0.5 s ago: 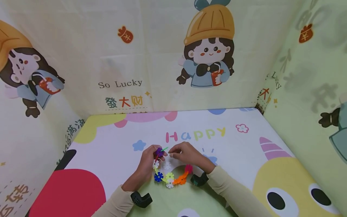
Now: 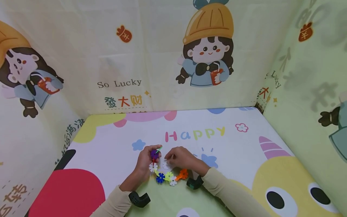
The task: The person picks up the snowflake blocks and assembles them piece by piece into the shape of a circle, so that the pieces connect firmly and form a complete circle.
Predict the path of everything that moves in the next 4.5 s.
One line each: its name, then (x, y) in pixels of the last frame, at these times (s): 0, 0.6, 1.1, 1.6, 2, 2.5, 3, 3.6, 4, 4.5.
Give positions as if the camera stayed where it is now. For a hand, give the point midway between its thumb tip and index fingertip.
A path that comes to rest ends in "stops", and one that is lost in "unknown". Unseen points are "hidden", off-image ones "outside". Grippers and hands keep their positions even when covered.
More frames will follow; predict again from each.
multicolored snowflake block chain: (162, 174) (161, 175) (163, 175) (164, 176) (165, 176) (166, 176) (165, 179) stops
white snowflake block: (165, 164) (166, 166) (170, 160) (169, 148) (169, 147) (168, 148) (166, 151) (164, 152) stops
left hand: (156, 148) (157, 150) (159, 150) (160, 150) (161, 151) (163, 151) (163, 154) (161, 154) stops
right hand: (166, 163) (165, 168) (170, 160) (171, 150) (170, 148) (170, 148) (168, 150) (168, 150) (169, 156) (166, 168)

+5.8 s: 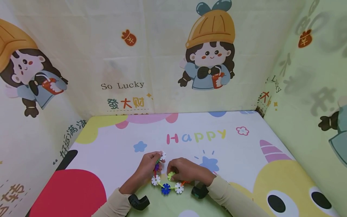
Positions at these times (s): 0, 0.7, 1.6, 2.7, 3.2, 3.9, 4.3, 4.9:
multicolored snowflake block chain: (166, 185) (168, 186) (169, 186) (169, 185) (169, 186) (168, 184) (172, 181) (173, 183)
white snowflake block: (163, 156) (165, 155) (168, 155) (168, 154) (167, 155) (165, 154) (168, 154) (170, 156)
yellow-green snowflake block: (171, 176) (173, 162) (173, 153) (173, 153) (173, 154) (170, 152) (173, 153) (176, 155)
left hand: (163, 156) (164, 155) (168, 155) (168, 153) (167, 154) (164, 154) (168, 154) (170, 156)
right hand: (169, 179) (172, 163) (174, 155) (172, 157) (175, 157) (189, 163) (187, 156) (183, 155)

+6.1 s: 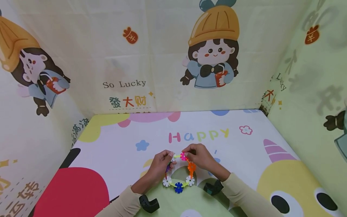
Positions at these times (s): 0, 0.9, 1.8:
multicolored snowflake block chain: (178, 185) (179, 182) (182, 163)
white snowflake block: (174, 156) (176, 154) (175, 140)
yellow-green snowflake block: (178, 156) (180, 154) (180, 140)
left hand: (173, 158) (173, 153) (171, 143)
right hand: (184, 156) (185, 157) (186, 141)

